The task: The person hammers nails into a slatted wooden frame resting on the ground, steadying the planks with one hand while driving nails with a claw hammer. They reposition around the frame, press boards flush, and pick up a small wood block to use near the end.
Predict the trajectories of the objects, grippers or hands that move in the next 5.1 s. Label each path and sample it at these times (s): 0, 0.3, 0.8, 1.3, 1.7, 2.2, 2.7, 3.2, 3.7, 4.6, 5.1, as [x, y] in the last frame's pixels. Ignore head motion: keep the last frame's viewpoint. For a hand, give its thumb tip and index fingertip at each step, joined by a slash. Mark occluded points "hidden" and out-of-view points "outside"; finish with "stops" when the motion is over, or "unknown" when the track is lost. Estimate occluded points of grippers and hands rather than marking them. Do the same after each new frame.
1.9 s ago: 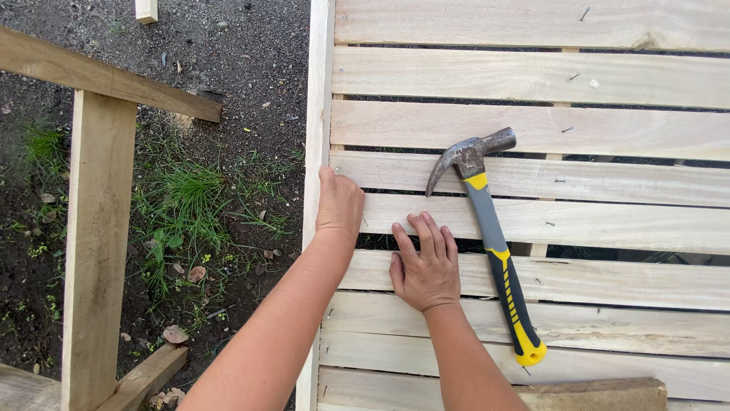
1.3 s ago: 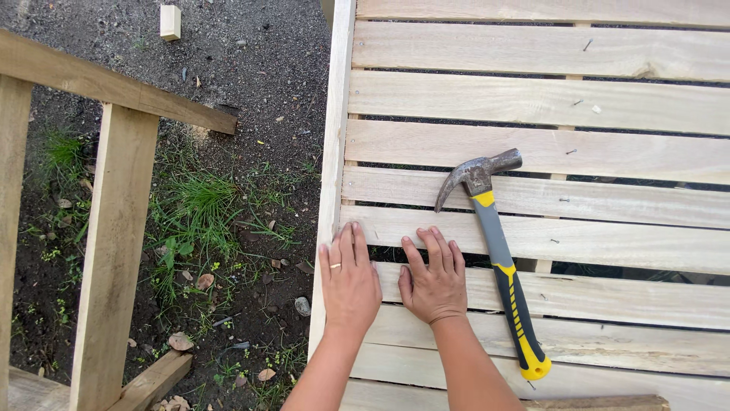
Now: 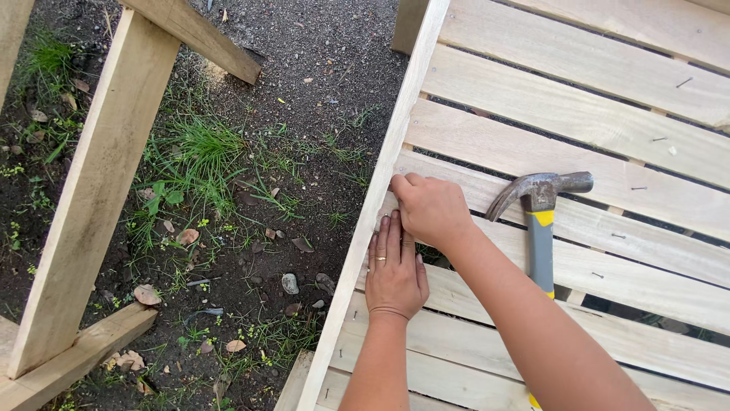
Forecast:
right hand: [400, 203]/[399, 190] [411, 207]/[402, 197] [430, 164]/[432, 169] [370, 236]/[382, 237] [371, 223]/[382, 228] [373, 186]/[412, 144] [393, 167]/[395, 169] [417, 143]/[427, 136] [355, 162]/[412, 120] [391, 157]/[392, 168] [611, 192]/[655, 197]

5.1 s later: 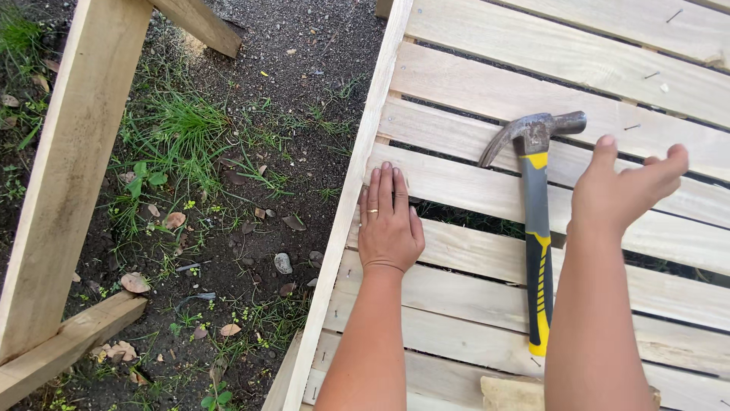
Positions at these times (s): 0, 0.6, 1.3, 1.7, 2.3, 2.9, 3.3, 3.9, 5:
claw hammer with yellow, gray and black handle: [536, 211] [492, 309] [424, 381] stops
left hand: [410, 211]/[395, 170] [380, 291]/[391, 261] [383, 243]/[385, 205] [375, 241]/[376, 221] [374, 236]/[376, 234] [385, 238]/[389, 234] [392, 248]/[398, 226] [387, 232]/[397, 217] [376, 245]/[380, 221]
right hand: [603, 133]/[648, 135] [468, 310]/[490, 304] [418, 253]/[437, 219] [403, 248]/[431, 213] [407, 245]/[431, 213] [398, 245]/[426, 195] [400, 241]/[429, 193] [407, 232]/[443, 188] [389, 236]/[422, 190]

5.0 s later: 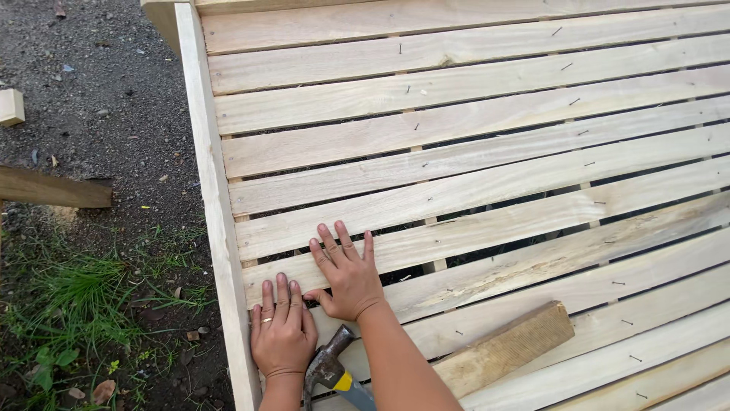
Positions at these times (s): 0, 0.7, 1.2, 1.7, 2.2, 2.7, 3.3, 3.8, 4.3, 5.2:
tapered brown wood block: [505, 351] [505, 351] [505, 351] [505, 351] [505, 351] [505, 351] [505, 351] [505, 351] [506, 344] [376, 309]
long pale wooden slat: [435, 242] [438, 238] [432, 240] [426, 247] [424, 245] [425, 245] [425, 251] [421, 256] [427, 252] [427, 252]
left hand: [301, 306]/[295, 283] [299, 308]/[293, 286] [307, 305]/[301, 282] [318, 299]/[308, 277] [311, 299]/[307, 278] [308, 299]/[309, 279] [344, 312]/[322, 282] [341, 305]/[306, 274] [332, 308]/[299, 276] [333, 305]/[306, 277]
right hand: [306, 292]/[313, 239] [298, 295]/[304, 236] [310, 292]/[312, 237] [320, 287]/[316, 234] [320, 288]/[318, 239] [319, 288]/[314, 245] [328, 278]/[316, 239] [332, 282]/[331, 240] [476, 392]/[465, 338] [416, 310]/[403, 279]

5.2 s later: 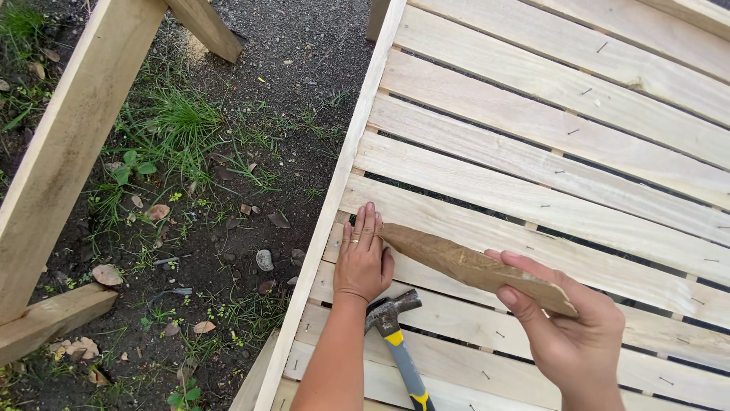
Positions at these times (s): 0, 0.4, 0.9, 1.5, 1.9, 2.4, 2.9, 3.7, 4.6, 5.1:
claw hammer with yellow, gray and black handle: [408, 371] [408, 371] [408, 371] [408, 371] [408, 371] [408, 371] [408, 371] outside [467, 383] [493, 370]
tapered brown wood block: [479, 268] [411, 281] [409, 282] [426, 231] [394, 252] [406, 273] [402, 267] [407, 253] [404, 240] [395, 241]
left hand: [386, 251]/[377, 214] [371, 272]/[368, 235] [376, 266]/[371, 225] [366, 269]/[369, 231] [364, 270]/[365, 229] [364, 273]/[360, 231] [393, 244]/[419, 247] [374, 226]/[411, 227] [388, 215]/[424, 215] [374, 211]/[409, 231]
right hand: [502, 291]/[507, 258] [444, 327]/[408, 294] [456, 349]/[408, 307] [436, 254]/[418, 220] [408, 291]/[376, 253] [432, 314]/[389, 282] [405, 338]/[447, 300] [475, 405]/[485, 387] [451, 376]/[456, 369] [455, 365]/[466, 361]

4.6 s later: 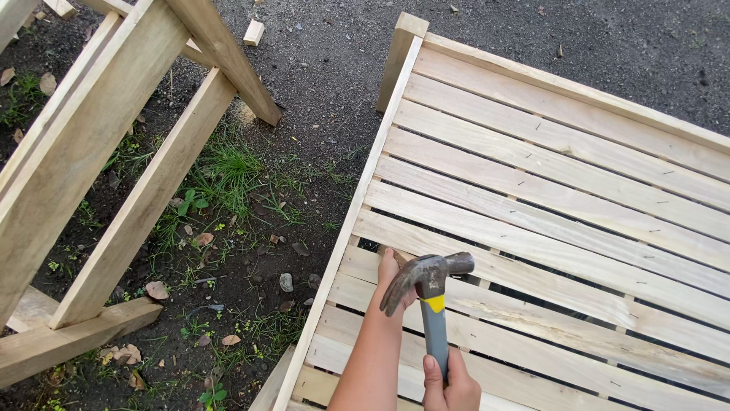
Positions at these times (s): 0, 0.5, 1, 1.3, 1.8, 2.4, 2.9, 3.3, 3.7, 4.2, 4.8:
claw hammer with yellow, gray and black handle: [437, 348] [464, 355] [419, 345] [455, 319] [455, 319] [455, 319] [426, 342] [465, 360] [501, 313] [451, 276] [447, 258]
tapered brown wood block: [400, 260] [393, 260] [380, 260] [393, 267] [393, 282] [389, 286] [387, 292] [381, 288] [375, 284] [387, 282] [380, 276]
left hand: [389, 241]/[416, 243] [379, 237]/[405, 254] [354, 249]/[361, 273] [383, 252]/[400, 261] [381, 282]/[399, 287] [389, 270]/[406, 290] [389, 273]/[407, 290] [391, 275]/[399, 284] [388, 275]/[377, 281] [386, 273]/[379, 281] [381, 265]/[377, 272]
right hand: [433, 360]/[439, 359] [442, 365]/[452, 364] [404, 357]/[413, 344] [417, 290]/[427, 269] [398, 298]/[389, 296] [387, 309]/[381, 300] [406, 361]/[417, 330] [452, 370]/[459, 357] [472, 317]/[478, 318] [434, 281]/[438, 278] [429, 264]/[436, 259]

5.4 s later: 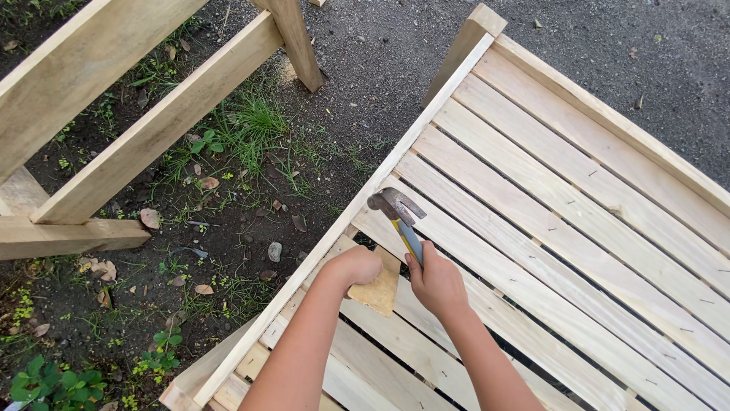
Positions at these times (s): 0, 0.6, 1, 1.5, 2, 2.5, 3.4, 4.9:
claw hammer with yellow, gray and black handle: [419, 253] [411, 255] [425, 263] [421, 264] [408, 255] [421, 253] [433, 258] outside
tapered brown wood block: [380, 283] [383, 284] [384, 284] [381, 289] [379, 290] [381, 290] [386, 288] [366, 270]
left hand: [375, 268]/[374, 276] [373, 268]/[377, 276] [376, 267]/[377, 274] [376, 273]/[372, 274] [376, 274]/[374, 275] [378, 273]/[374, 274] [374, 276]/[375, 277] [371, 257]/[359, 259]
right hand: [405, 255]/[418, 254] [403, 259]/[416, 260] [414, 263]/[424, 262] [410, 265]/[420, 265] [402, 260]/[415, 263] [412, 258]/[425, 259] [420, 260]/[435, 261] outside

